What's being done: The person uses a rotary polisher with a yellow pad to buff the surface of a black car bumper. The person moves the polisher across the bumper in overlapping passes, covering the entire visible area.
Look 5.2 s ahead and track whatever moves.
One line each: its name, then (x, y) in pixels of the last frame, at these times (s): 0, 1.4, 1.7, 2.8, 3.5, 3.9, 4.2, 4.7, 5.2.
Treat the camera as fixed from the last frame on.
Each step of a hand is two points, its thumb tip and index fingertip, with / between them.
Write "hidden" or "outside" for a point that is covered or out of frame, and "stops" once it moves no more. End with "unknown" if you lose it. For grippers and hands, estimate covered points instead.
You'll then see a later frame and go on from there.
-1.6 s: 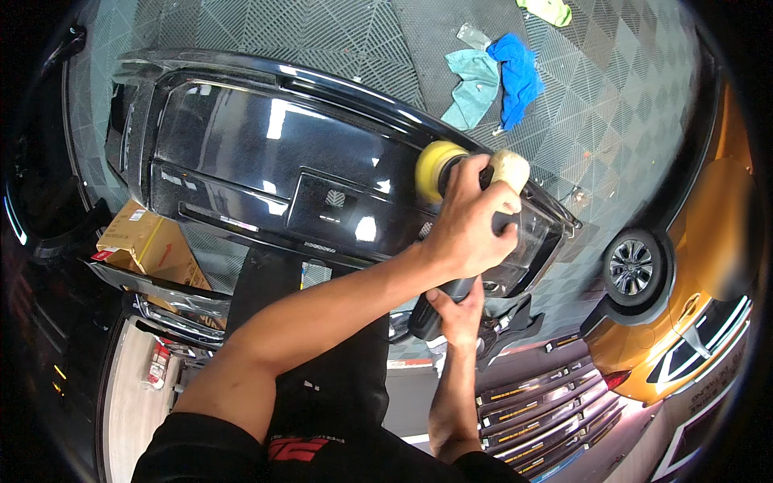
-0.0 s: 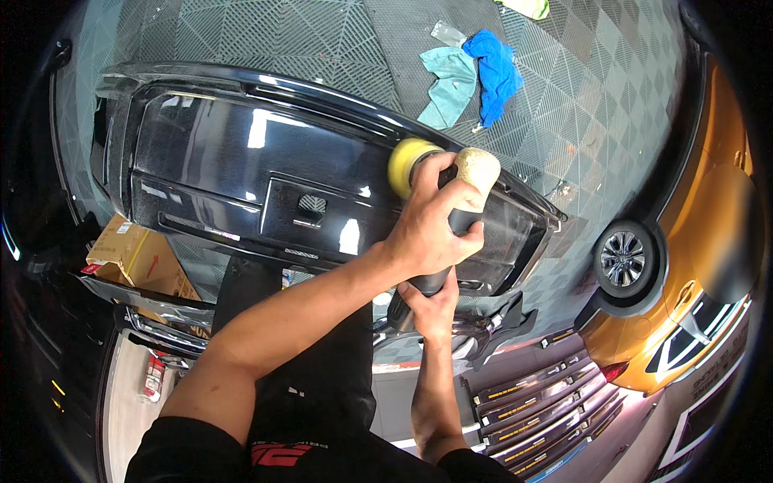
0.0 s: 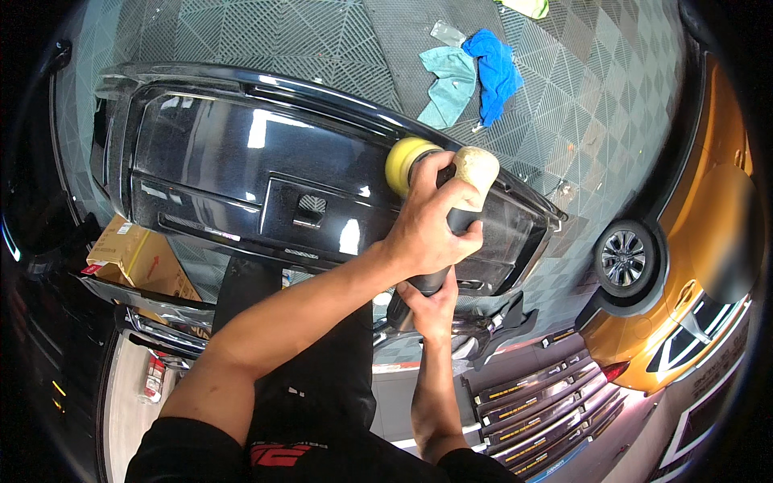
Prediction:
black rotary polisher with yellow pad: (443, 215) (464, 232) (430, 210) (108, 148) (119, 137) (145, 135) (119, 132) (164, 137) (202, 143)
left hand: (472, 222)/(473, 199) (496, 236)/(500, 214) (459, 215)/(461, 192) (102, 106)/(99, 90) (117, 80)/(119, 67) (149, 80)/(148, 62) (114, 81)/(113, 70) (163, 83)/(158, 70) (210, 101)/(200, 81)
right hand: (399, 283)/(424, 254) (412, 284)/(437, 260) (383, 280)/(411, 247) (102, 244)/(146, 162) (101, 223)/(150, 144) (116, 236)/(181, 159) (101, 221)/(150, 142) (145, 243)/(203, 160) (172, 260)/(240, 185)

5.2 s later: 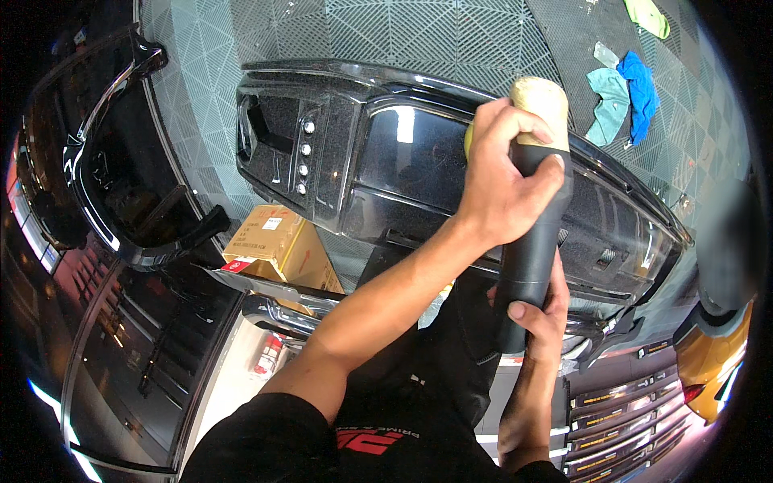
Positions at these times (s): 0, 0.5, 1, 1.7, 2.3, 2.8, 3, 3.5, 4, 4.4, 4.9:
black rotary polisher with yellow pad: (534, 199) (420, 165) (418, 172) (542, 203) (569, 208) (527, 198) (464, 172) (419, 159) (479, 180) (498, 192) (487, 188)
left hand: (551, 164)/(539, 139) (408, 116)/(390, 94) (396, 121)/(383, 97) (568, 192)/(565, 166) (595, 227)/(587, 203) (542, 203)/(534, 169) (482, 190)/(452, 130) (381, 189)/(374, 105) (462, 229)/(453, 142) (535, 218)/(464, 162) (521, 214)/(458, 165)
right hand: (505, 308)/(535, 230) (410, 275)/(446, 185) (411, 279)/(453, 191) (513, 310)/(533, 251) (532, 341)/(548, 288) (495, 331)/(517, 282) (447, 310)/(480, 223) (424, 301)/(454, 199) (468, 327)/(505, 229) (489, 327)/(520, 235) (487, 322)/(511, 236)

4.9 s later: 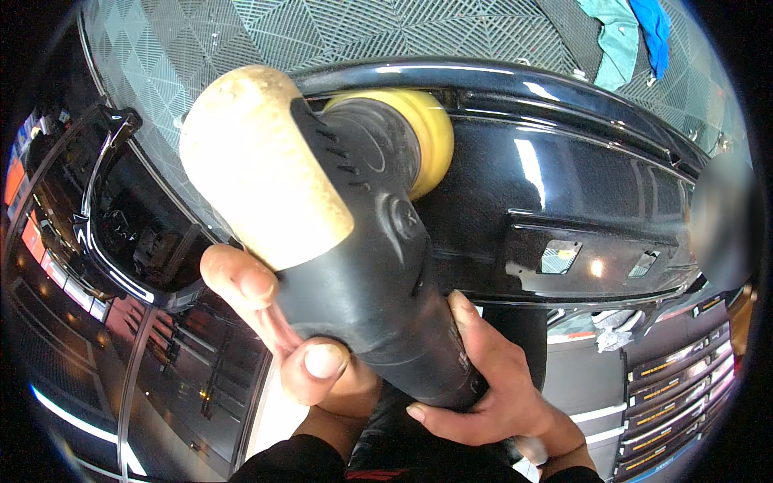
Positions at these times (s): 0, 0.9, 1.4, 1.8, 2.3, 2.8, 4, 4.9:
black rotary polisher with yellow pad: (356, 248) (345, 253) (317, 253) (349, 256) (382, 258) (350, 259) (286, 259) (371, 264)
left hand: (328, 354)/(244, 257) (303, 329)/(230, 245) (224, 328)/(190, 241) (243, 332)/(206, 250) (281, 340)/(235, 255) (296, 340)/(252, 268) (168, 312)/(163, 270) (251, 342)/(237, 267)
right hand: (413, 416)/(447, 296) (411, 398)/(435, 290) (400, 393)/(417, 279) (414, 390)/(439, 277) (436, 396)/(468, 283) (424, 397)/(447, 289) (376, 385)/(378, 250) (427, 404)/(458, 275)

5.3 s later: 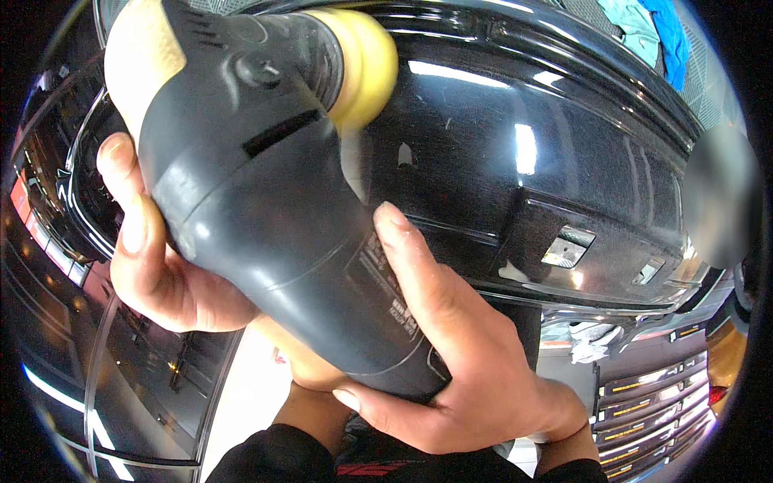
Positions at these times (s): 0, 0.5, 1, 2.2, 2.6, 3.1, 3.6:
black rotary polisher with yellow pad: (266, 193) (461, 184) (242, 147) (435, 167) (486, 296) (394, 442) outside
left hand: (118, 248)/(118, 148) (448, 256)/(329, 110) (165, 179)/(138, 116) (353, 217)/(255, 67) (521, 299)/(437, 50) (209, 466)/(302, 471) unknown
right hand: (364, 396)/(396, 203) (446, 415)/(528, 284) (305, 375)/(392, 211) (390, 427)/(496, 289) (418, 433)/(527, 345) outside/(374, 423) outside

